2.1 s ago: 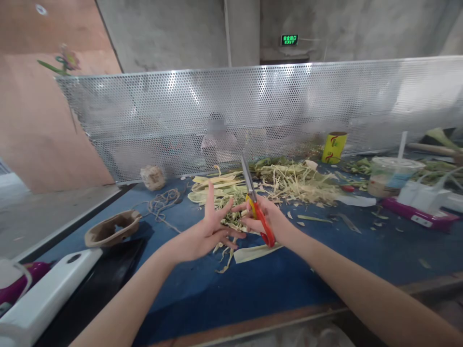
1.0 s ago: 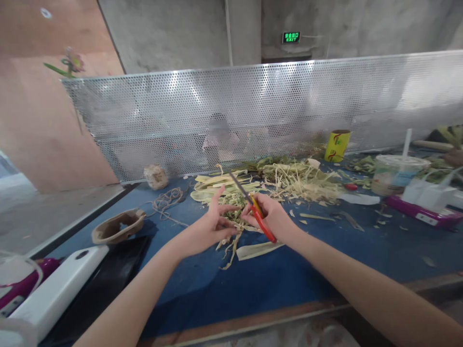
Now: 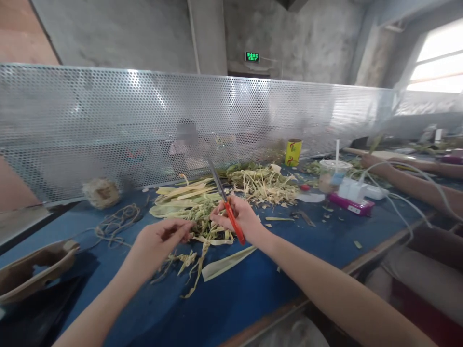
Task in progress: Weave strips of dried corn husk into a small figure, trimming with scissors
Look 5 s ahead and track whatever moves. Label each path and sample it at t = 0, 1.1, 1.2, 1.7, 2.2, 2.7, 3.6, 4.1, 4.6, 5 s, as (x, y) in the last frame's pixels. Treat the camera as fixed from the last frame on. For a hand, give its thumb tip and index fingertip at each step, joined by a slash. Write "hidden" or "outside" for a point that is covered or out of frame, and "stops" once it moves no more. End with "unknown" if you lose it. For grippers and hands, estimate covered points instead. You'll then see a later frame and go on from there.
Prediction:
red and yellow scissors: (226, 204) (232, 223) (232, 224) (229, 229) (227, 226) (225, 227) (221, 230) (222, 226) (210, 215) (201, 210)
left hand: (192, 227)/(193, 230) (168, 211)/(161, 206) (169, 212)/(163, 206) (169, 210)/(166, 208) (179, 214)/(171, 208) (185, 216)/(176, 206) (187, 219)/(178, 205) (185, 218)/(175, 202) (198, 229)/(189, 210) (190, 223)/(185, 206)
right hand: (208, 221)/(221, 210) (232, 238)/(239, 238) (233, 237)/(241, 238) (227, 246)/(239, 236) (222, 242)/(238, 232) (222, 243)/(235, 233) (220, 245)/(234, 239) (214, 242)/(233, 234) (196, 228)/(207, 218) (197, 216)/(198, 210)

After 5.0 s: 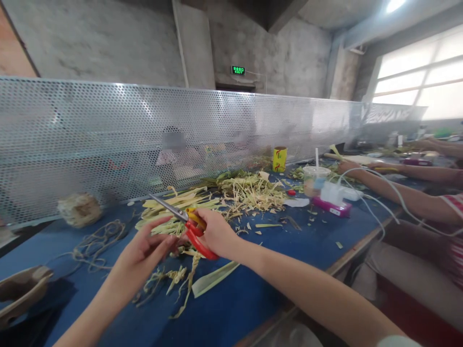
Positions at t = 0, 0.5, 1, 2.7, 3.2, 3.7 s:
red and yellow scissors: (190, 223) (215, 202) (210, 237) hidden (193, 235) (209, 212)
tangled length of twine: (100, 245) (99, 243) (84, 242) (117, 226) (118, 238) (122, 237)
left hand: (178, 238)/(173, 220) (172, 241)/(173, 243) (141, 225)/(142, 224) (151, 229)/(149, 228) (191, 251)/(189, 249) (187, 249)/(186, 244)
right hand: (185, 230)/(186, 223) (196, 219)/(211, 210) (197, 254)/(218, 253) unknown

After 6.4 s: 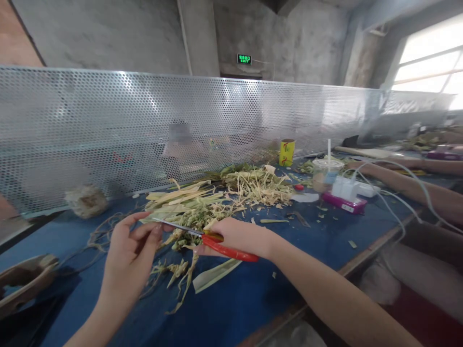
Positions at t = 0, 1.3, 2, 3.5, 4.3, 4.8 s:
red and yellow scissors: (205, 238) (196, 232) (214, 213) (205, 234) (206, 236) (208, 218)
tangled length of twine: (103, 238) (116, 233) (103, 237) (97, 242) (97, 241) (99, 248)
left hand: (165, 227)/(150, 216) (190, 247)/(186, 224) (160, 221)/(160, 217) (163, 227)/(152, 213) (163, 225)/(154, 208) (185, 251)/(180, 220)
right hand: (198, 255)/(222, 249) (199, 246)/(202, 235) (204, 228)/(220, 221) (196, 255)/(220, 243) (196, 257)/(223, 245) (187, 244)/(202, 227)

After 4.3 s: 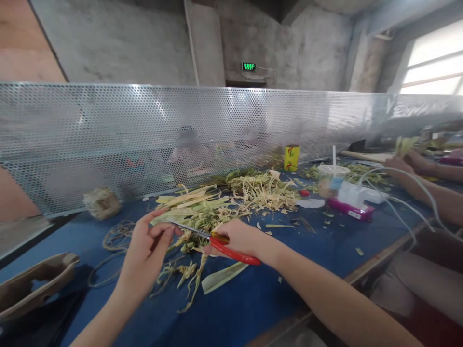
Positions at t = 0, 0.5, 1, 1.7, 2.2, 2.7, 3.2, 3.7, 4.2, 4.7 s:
red and yellow scissors: (213, 239) (216, 222) (206, 239) (229, 209) (214, 231) (213, 232) (214, 235) (217, 224) (214, 222) (215, 229)
tangled length of twine: (118, 241) (119, 247) (117, 250) (114, 249) (113, 248) (118, 245) (117, 246) (116, 246) (122, 251) (122, 251)
left hand: (174, 227)/(166, 212) (194, 252)/(189, 223) (195, 271)/(193, 230) (172, 226)/(176, 224) (169, 225)/(173, 224) (172, 230)/(177, 225) (169, 231)/(175, 226) (178, 231)/(175, 215) (194, 247)/(195, 223) (199, 252)/(200, 225)
right hand: (205, 259)/(230, 248) (197, 246)/(209, 231) (194, 238)/(200, 239) (210, 221)/(224, 218) (204, 254)/(220, 235) (204, 253)/(222, 240) (203, 255)/(225, 244) (204, 240)/(221, 236) (199, 250)/(209, 237) (201, 233)/(208, 235)

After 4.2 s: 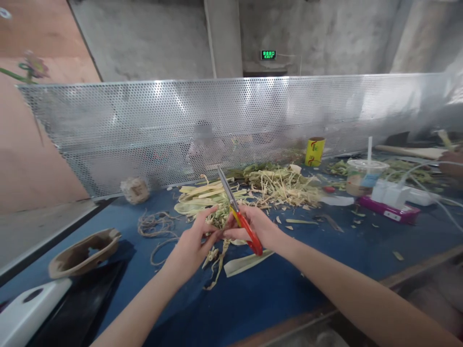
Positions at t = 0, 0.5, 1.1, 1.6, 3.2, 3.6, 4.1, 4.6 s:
red and yellow scissors: (237, 210) (237, 217) (239, 217) (235, 224) (238, 213) (229, 220) (245, 210) (237, 222)
tangled length of twine: (158, 228) (158, 228) (144, 225) (150, 225) (154, 229) (154, 228) (148, 226) (150, 226)
left hand: (218, 231)/(218, 210) (223, 236)/(223, 212) (190, 207)/(196, 206) (200, 214)/(200, 228) unknown
right hand: (223, 234)/(232, 224) (225, 219)/(231, 221) (230, 236)/(241, 223) (227, 244)/(241, 231) (219, 236)/(232, 222) (218, 242)/(227, 227) (230, 219)/(244, 214) (230, 241)/(243, 229)

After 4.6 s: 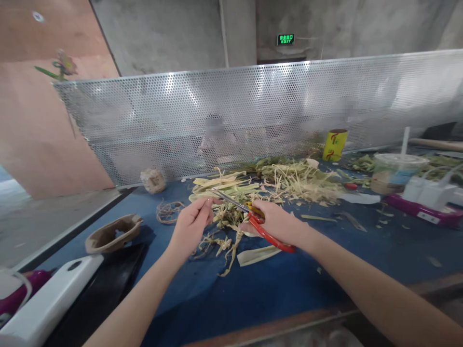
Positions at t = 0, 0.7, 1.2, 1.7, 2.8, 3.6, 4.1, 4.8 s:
red and yellow scissors: (251, 214) (250, 216) (250, 216) (251, 204) (250, 212) (248, 216) (249, 215) (253, 205)
left hand: (211, 201)/(220, 204) (213, 203)/(223, 207) (215, 203)/(224, 207) (228, 231)/(229, 200) (198, 195)/(205, 201) (212, 204)/(218, 208) (212, 204)/(218, 209) (223, 219)/(224, 196)
right hand: (244, 232)/(256, 221) (243, 233)/(258, 228) (242, 233)/(265, 227) (234, 225)/(240, 216) (242, 227)/(256, 218) (239, 230)/(258, 224) (239, 231)/(259, 225) (235, 222)/(244, 214)

